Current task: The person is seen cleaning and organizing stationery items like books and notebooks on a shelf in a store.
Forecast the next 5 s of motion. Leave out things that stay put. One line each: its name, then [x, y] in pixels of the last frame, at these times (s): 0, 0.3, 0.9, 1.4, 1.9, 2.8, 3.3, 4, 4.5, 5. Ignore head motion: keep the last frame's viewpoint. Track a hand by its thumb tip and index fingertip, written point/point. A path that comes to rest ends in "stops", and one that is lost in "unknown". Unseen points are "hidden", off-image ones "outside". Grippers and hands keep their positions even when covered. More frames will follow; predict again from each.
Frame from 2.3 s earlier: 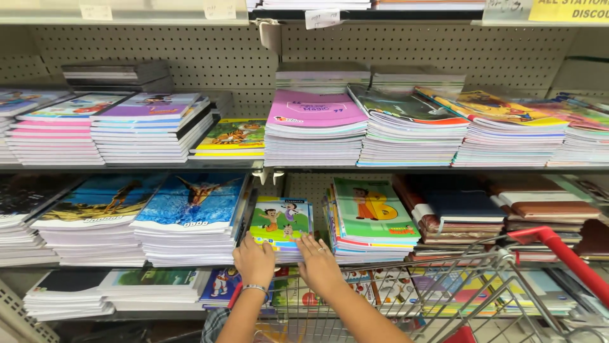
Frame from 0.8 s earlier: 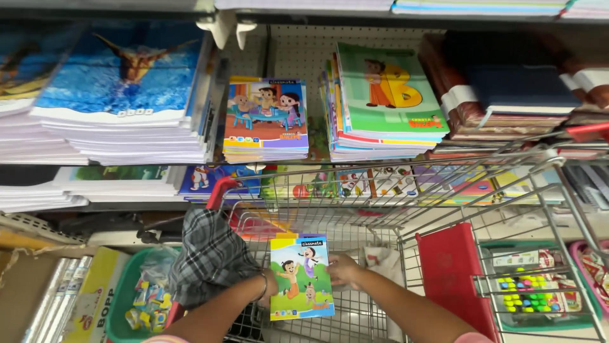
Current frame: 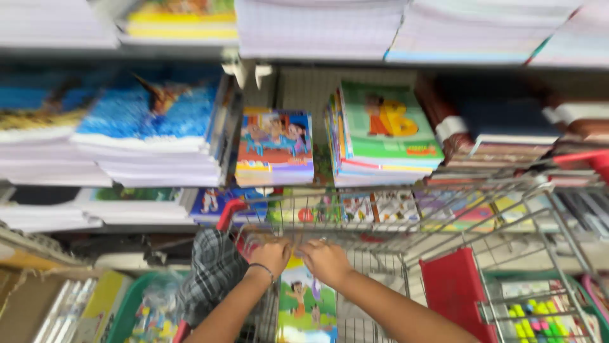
orange and purple notebook with cartoon kids at a table: [275, 140] [275, 140] [281, 144] [303, 230] [312, 299] [301, 276] [301, 276] [301, 276] hidden hidden
green notebook with jumping cartoon kids: hidden hidden [244, 162] [244, 162] [244, 162] [244, 162] [255, 135] [265, 264] [306, 305] [310, 298]
left hand: [288, 251]/[287, 246] [259, 174]/[248, 155] [252, 171]/[241, 160] [273, 262]/[274, 253] outside/[288, 339] [269, 160]/[253, 140] [255, 136]/[240, 120] [253, 228]/[255, 217] [284, 310]/[281, 308] [285, 309]/[279, 297]
right hand: [308, 258]/[301, 248] [295, 179]/[288, 159] [313, 168]/[321, 152] [330, 253]/[329, 242] [335, 321]/[336, 318] [281, 179]/[281, 154] [274, 169]/[283, 139] [306, 214]/[334, 177] [325, 308]/[335, 283] [330, 318]/[334, 290]

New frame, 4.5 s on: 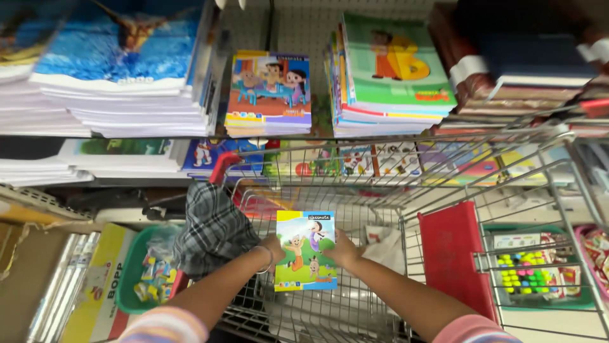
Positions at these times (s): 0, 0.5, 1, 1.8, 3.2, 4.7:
orange and purple notebook with cartoon kids at a table: [269, 88] [269, 88] [269, 88] [266, 82] [260, 95] [239, 139]
left hand: [283, 254]/[280, 252] [284, 254]/[278, 243] [295, 220]/[282, 208] [245, 110]/[228, 99] [264, 125]/[226, 104] [229, 124]/[246, 111]
right hand: [323, 253]/[333, 230] [327, 261]/[332, 237] [327, 228]/[328, 220] [299, 102]/[309, 95] [299, 117]/[309, 95] [302, 149]/[287, 127]

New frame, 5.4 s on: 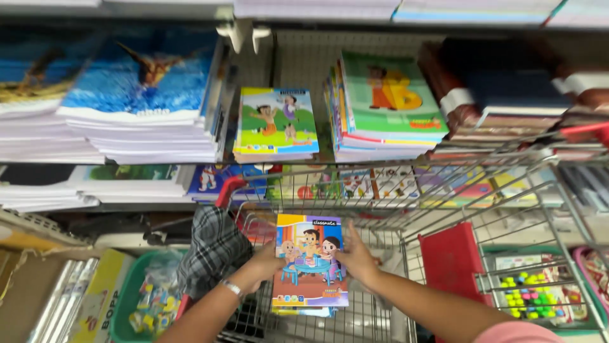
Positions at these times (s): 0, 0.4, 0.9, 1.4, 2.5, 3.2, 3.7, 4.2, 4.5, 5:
orange and purple notebook with cartoon kids at a table: [310, 260] [310, 267] [309, 278] [309, 278] [309, 278] hidden hidden hidden hidden hidden
green notebook with jumping cartoon kids: [277, 120] [277, 120] [277, 120] [277, 120] [302, 222] [305, 279] [303, 287] stops
yellow and blue notebook with a cartoon group: hidden hidden hidden hidden [277, 131] [277, 131] [277, 131] [280, 140] [287, 153] [301, 255]
left hand: [290, 259]/[292, 246] [298, 272]/[299, 266] [287, 240]/[284, 239] [273, 157]/[257, 142] [283, 246]/[286, 243] [294, 281]/[284, 278] [267, 166]/[260, 154] [258, 159]/[246, 150] [254, 176]/[249, 159] [276, 276]/[276, 273]
right hand: [333, 251]/[353, 220] [327, 272]/[330, 252] [325, 260]/[328, 244] [301, 164]/[295, 145] [335, 222]/[340, 197] [329, 287]/[334, 279] [307, 178]/[290, 151] [309, 171]/[298, 161] [317, 163]/[322, 159] [318, 258]/[317, 252]

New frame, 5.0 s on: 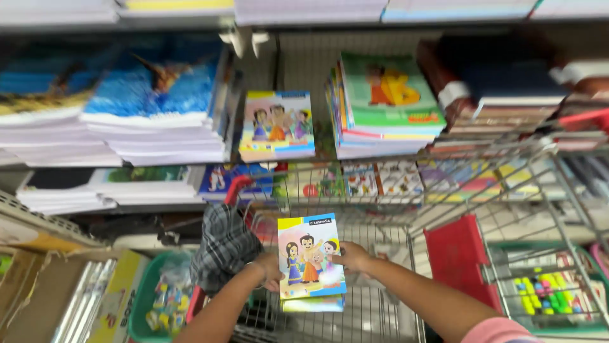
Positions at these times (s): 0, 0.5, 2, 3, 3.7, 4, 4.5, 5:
yellow and blue notebook with a cartoon group: [310, 255] [311, 278] [302, 235] [302, 235] hidden hidden hidden hidden
yellow and blue notebook with a cartoon group: [277, 121] [277, 121] [243, 133] [303, 258] [305, 283] stops
orange and purple notebook with cartoon kids at a table: hidden hidden hidden [279, 123] [279, 123] [279, 123] [270, 135] [309, 201]
left hand: [285, 277]/[285, 275] [284, 284]/[280, 286] [256, 155]/[241, 144] [288, 259]/[292, 254] [296, 200]/[292, 192] [279, 157]/[279, 138] [264, 153]/[259, 139] [274, 194]/[274, 197]
right hand: [328, 259]/[327, 253] [329, 279]/[341, 282] [297, 159]/[295, 146] [333, 275]/[334, 275] [314, 219]/[320, 219] [304, 162]/[291, 140] [313, 152]/[305, 141] [342, 160]/[347, 149]

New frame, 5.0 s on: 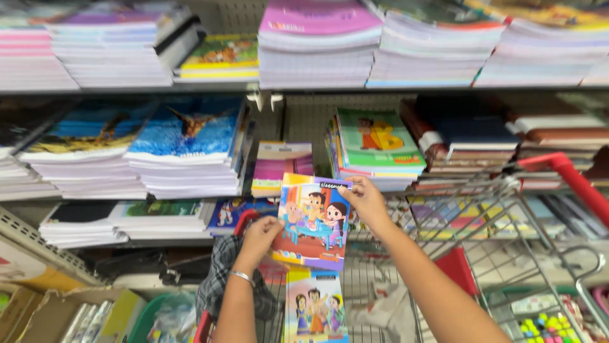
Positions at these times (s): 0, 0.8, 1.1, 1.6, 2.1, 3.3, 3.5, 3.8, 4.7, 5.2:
orange and purple notebook with cartoon kids at a table: [312, 222] [312, 300] [312, 283] [312, 283] [312, 283] hidden hidden hidden hidden hidden
purple notebook with cartoon boxers: [283, 165] [283, 165] [283, 165] [283, 165] [289, 202] [302, 307] [295, 283] [295, 283] [295, 283] hidden
purple notebook with cartoon boxers: hidden hidden hidden hidden [273, 156] [273, 156] [273, 156] [273, 156] [282, 200] [302, 304]
left hand: [280, 222]/[279, 225] [299, 301]/[294, 301] [298, 248]/[292, 246] [275, 193]/[276, 176] [274, 209]/[274, 198] [290, 283]/[285, 262] [288, 241]/[288, 225] [268, 191]/[267, 172] [261, 237]/[263, 217] [278, 328]/[284, 336]
right hand: [340, 191]/[343, 182] [334, 289]/[333, 275] [320, 254]/[315, 244] [315, 195]/[302, 175] [332, 202]/[323, 192] [326, 288]/[328, 272] [309, 255]/[303, 246] [302, 193]/[289, 171] [320, 207]/[322, 195] [331, 311]/[331, 309]

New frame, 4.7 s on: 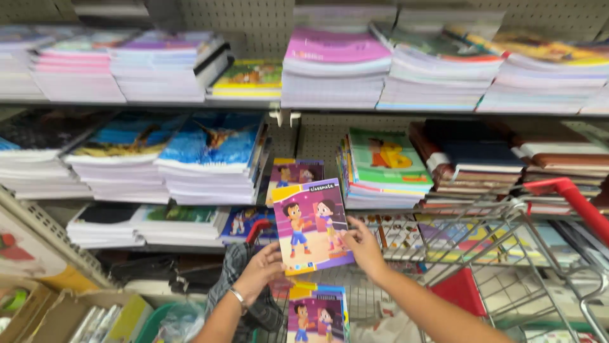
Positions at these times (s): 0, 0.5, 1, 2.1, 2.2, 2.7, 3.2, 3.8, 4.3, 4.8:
purple notebook with cartoon boxers: [312, 226] [320, 340] [321, 325] [321, 325] [321, 325] hidden hidden hidden hidden hidden
purple notebook with cartoon boxers: [296, 173] [296, 173] [296, 173] [311, 232] [319, 259] outside [324, 305] stops
purple notebook with cartoon boxers: hidden hidden hidden [304, 193] [304, 193] [304, 193] [304, 193] [310, 192] [311, 201] [332, 279]
left hand: [283, 263]/[286, 242] outside [303, 259]/[304, 241] [288, 254]/[280, 240] [293, 280]/[293, 269] outside [303, 270]/[302, 253] [296, 223]/[300, 211] [285, 228]/[277, 218] [298, 305]/[307, 294]
right hand: [344, 235]/[346, 223] outside [334, 280]/[327, 268] [335, 253]/[345, 230] [341, 276]/[343, 258] outside [333, 287]/[333, 278] [336, 220]/[328, 209] [336, 217]/[341, 209] [360, 303]/[352, 292]

